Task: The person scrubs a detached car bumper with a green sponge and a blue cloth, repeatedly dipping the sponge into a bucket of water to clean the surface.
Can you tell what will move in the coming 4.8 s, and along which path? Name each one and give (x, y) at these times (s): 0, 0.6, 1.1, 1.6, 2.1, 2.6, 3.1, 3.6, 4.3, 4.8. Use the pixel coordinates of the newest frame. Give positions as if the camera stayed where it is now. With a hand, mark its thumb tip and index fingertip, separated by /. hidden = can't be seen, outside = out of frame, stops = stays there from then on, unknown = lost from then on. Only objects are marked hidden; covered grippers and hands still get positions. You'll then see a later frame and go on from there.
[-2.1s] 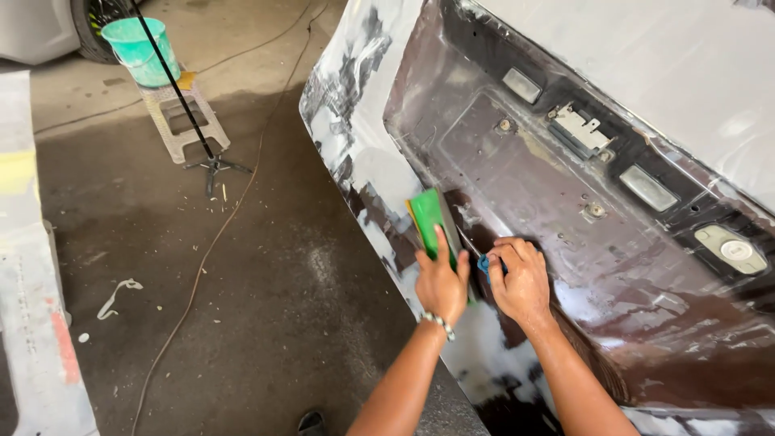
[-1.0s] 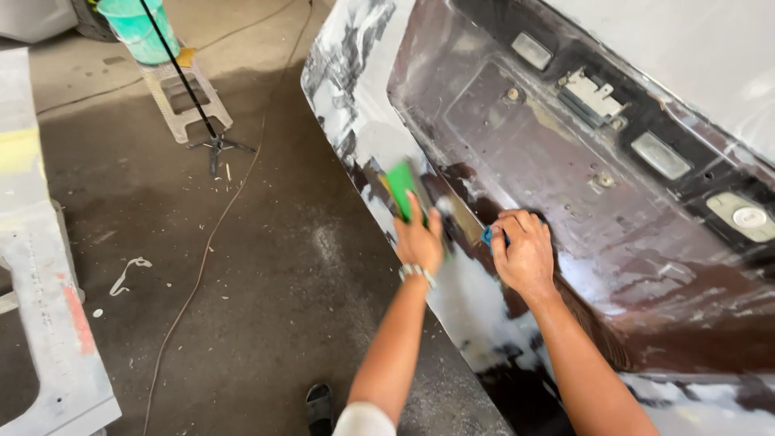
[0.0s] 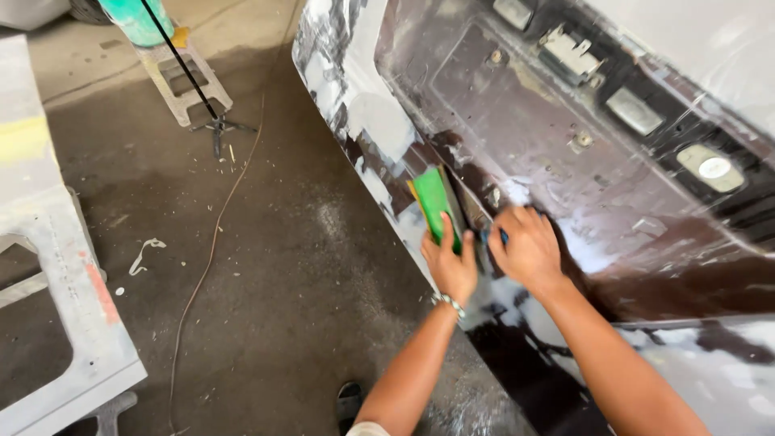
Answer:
green sanding block: (440, 212) (419, 195) (425, 183) (460, 219) (476, 224) (468, 191) (426, 185) (425, 194) (446, 193) (441, 213)
blue cloth: (494, 239) (518, 282) (517, 273) (524, 275) (531, 276) (530, 273) (531, 272) (528, 275) (527, 273) (543, 252)
left hand: (471, 234)/(444, 212) (447, 200)/(418, 190) (457, 186)/(425, 176) (492, 240)/(460, 218) (506, 247)/(473, 221) (502, 216)/(469, 190) (461, 194)/(430, 179) (454, 204)/(422, 198) (479, 207)/(445, 193) (474, 233)/(443, 214)
right hand: (494, 231)/(499, 229) (523, 276)/(530, 272) (524, 272)/(528, 267) (530, 270)/(531, 263) (545, 259)/(542, 255) (545, 258)/(542, 256) (546, 253)/(543, 253) (541, 258)/(540, 255) (538, 258)/(536, 255) (503, 280)/(506, 240)

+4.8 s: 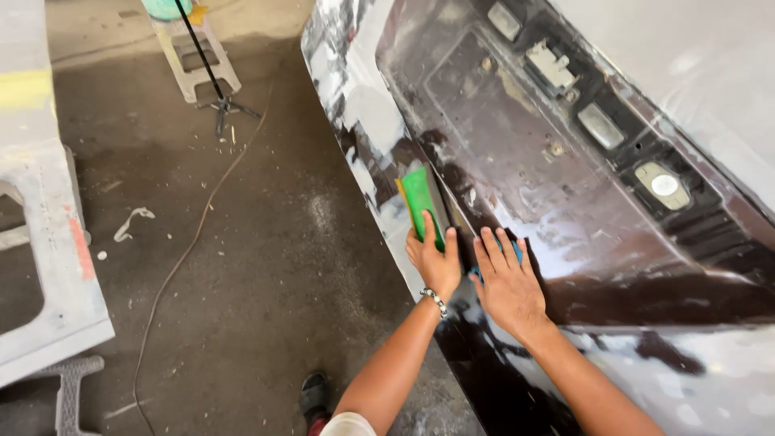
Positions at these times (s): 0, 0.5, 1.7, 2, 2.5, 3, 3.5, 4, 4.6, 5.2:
green sanding block: (424, 210) (407, 208) (450, 225) (417, 201) (424, 231) (435, 201) (439, 223) (430, 209) (421, 199) (479, 261)
blue cloth: (513, 253) (456, 183) (509, 277) (497, 271) (485, 252) (499, 276) (503, 277) (499, 277) (527, 287) (536, 303)
left hand: (453, 232)/(425, 211) (432, 218)/(406, 206) (479, 249)/(449, 225) (446, 217)/(417, 201) (456, 253)/(427, 234) (464, 219)/(439, 207) (467, 235)/(440, 220) (463, 223)/(434, 210) (455, 212)/(427, 202) (513, 288)/(480, 268)
right hand: (474, 278)/(479, 239) (442, 209)/(435, 176) (506, 270)/(509, 244) (500, 274)/(488, 254) (479, 268)/(469, 249) (503, 269)/(495, 252) (509, 266)/(500, 250) (511, 264)/(504, 250) (544, 265)/(532, 253) (553, 279)/(542, 268)

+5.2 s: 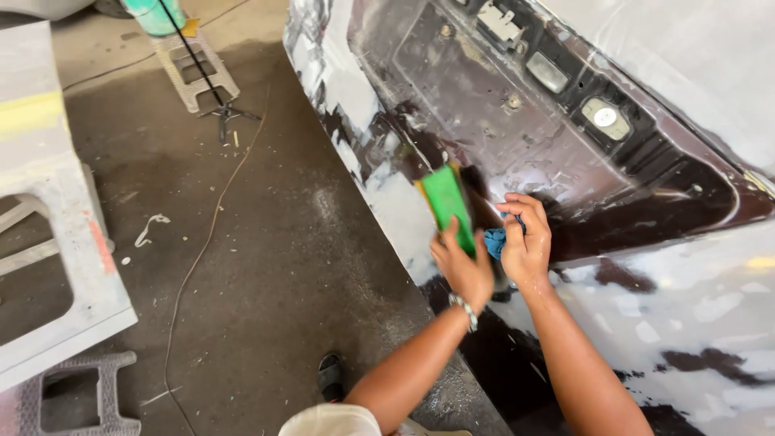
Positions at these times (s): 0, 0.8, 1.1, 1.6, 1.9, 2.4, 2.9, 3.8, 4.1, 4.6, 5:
green sanding block: (449, 212) (421, 186) (416, 172) (418, 173) (445, 200) (417, 178) (415, 175) (395, 144) (382, 130) (383, 125) (368, 77)
blue cloth: (496, 240) (497, 243) (495, 244) (494, 246) (494, 244) (493, 239) (490, 242) (454, 222) (450, 212) (444, 204) (420, 166)
left hand: (481, 234)/(451, 217) (450, 195)/(423, 188) (443, 182)/(416, 175) (449, 183)/(421, 175) (474, 218)/(445, 204) (443, 185)/(416, 178) (443, 183)/(418, 177) (419, 156)/(397, 147) (406, 148)/(386, 139) (405, 136)/(386, 125) (387, 91)/(371, 85)
right hand: (511, 217)/(500, 207) (513, 225)/(503, 213) (511, 227)/(500, 215) (512, 226)/(501, 214) (513, 228)/(502, 215) (511, 224)/(500, 211) (507, 227)/(496, 214) (462, 207)/(457, 195) (459, 195)/(455, 183) (454, 192)/(452, 179) (426, 158)/(422, 145)

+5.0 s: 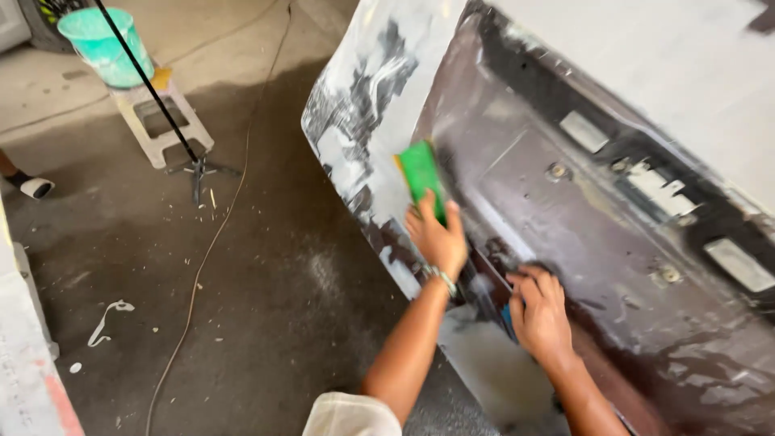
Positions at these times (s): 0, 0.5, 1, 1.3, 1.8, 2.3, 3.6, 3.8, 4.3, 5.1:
green sanding block: (425, 187) (452, 215) (442, 199) (445, 197) (451, 204) (426, 191) (402, 193) (396, 183) (403, 196) (389, 174)
blue cloth: (509, 315) (499, 280) (496, 291) (495, 284) (496, 284) (495, 285) (493, 278) (497, 275) (495, 269) (489, 274)
left hand: (452, 207)/(427, 194) (476, 245)/(456, 222) (458, 218)/(439, 200) (467, 226)/(449, 204) (465, 226)/(449, 204) (449, 212)/(430, 197) (431, 208)/(408, 198) (421, 192)/(398, 184) (429, 208)/(405, 198) (418, 182)/(396, 176)
right hand: (514, 303)/(509, 286) (499, 276)/(506, 252) (497, 281)/(501, 257) (494, 279)/(499, 255) (495, 280)/(500, 256) (494, 282)/(499, 258) (493, 277)/(496, 252) stops

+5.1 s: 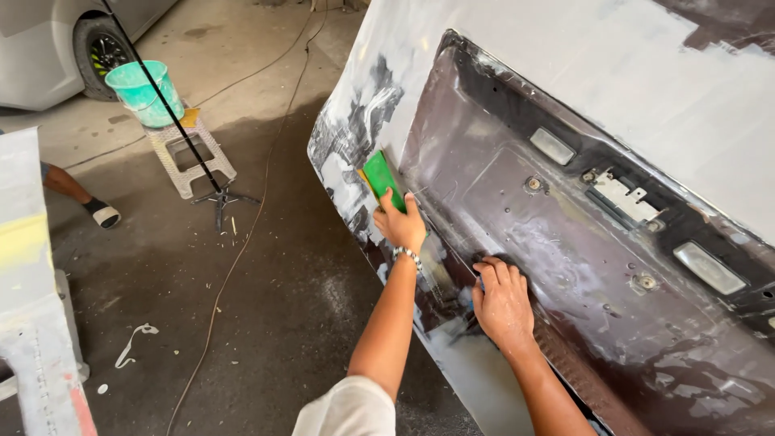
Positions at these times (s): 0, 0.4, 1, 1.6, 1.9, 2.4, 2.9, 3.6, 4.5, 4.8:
green sanding block: (386, 190) (389, 191) (445, 287) (422, 275) (407, 247) (429, 290) (393, 235) (413, 264) (405, 236) (410, 252)
left hand: (413, 198)/(393, 193) (413, 194)/(391, 189) (468, 310)/(443, 286) (437, 285)/(430, 253) (432, 243)/(416, 224) (453, 291)/(438, 268) (418, 222)/(408, 210) (438, 245)/(428, 237) (425, 211)/(412, 205) (433, 231)/(420, 222)

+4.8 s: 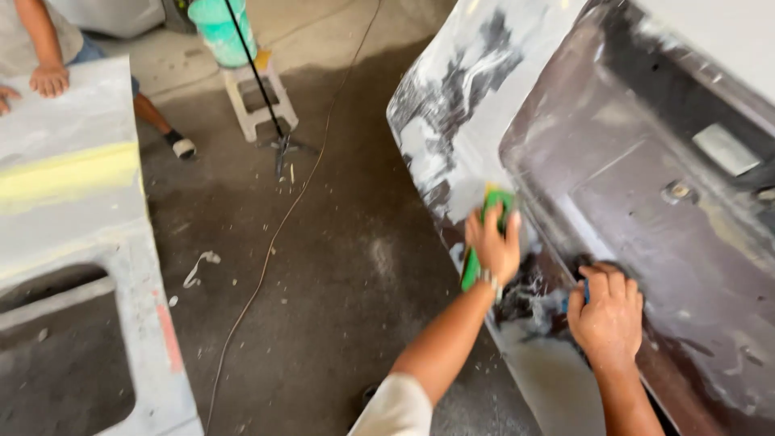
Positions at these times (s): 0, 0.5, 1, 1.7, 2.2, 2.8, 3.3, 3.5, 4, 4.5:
green sanding block: (487, 237) (472, 237) (464, 226) (464, 264) (458, 257) (454, 272) (454, 269) (458, 263) (464, 266) (461, 223)
blue cloth: (582, 293) (571, 293) (571, 292) (570, 292) (571, 295) (572, 295) (573, 296) (560, 308) (493, 209) (541, 257)
left hand: (518, 218)/(502, 206) (500, 218)/(486, 207) (488, 202)/(474, 198) (484, 245)/(470, 234) (479, 233)/(462, 225) (472, 244)/(455, 235) (473, 243)/(455, 233) (473, 232)/(453, 224) (478, 235)/(458, 227) (480, 196)/(463, 190)
right hand: (580, 290)/(582, 273) (569, 289)/(574, 272) (569, 288)/(573, 271) (567, 287)/(572, 269) (571, 289)/(576, 271) (572, 289)/(575, 273) (569, 286)/(577, 269) (548, 297)/(567, 273) (480, 178)/(483, 179) (551, 267)/(539, 245)

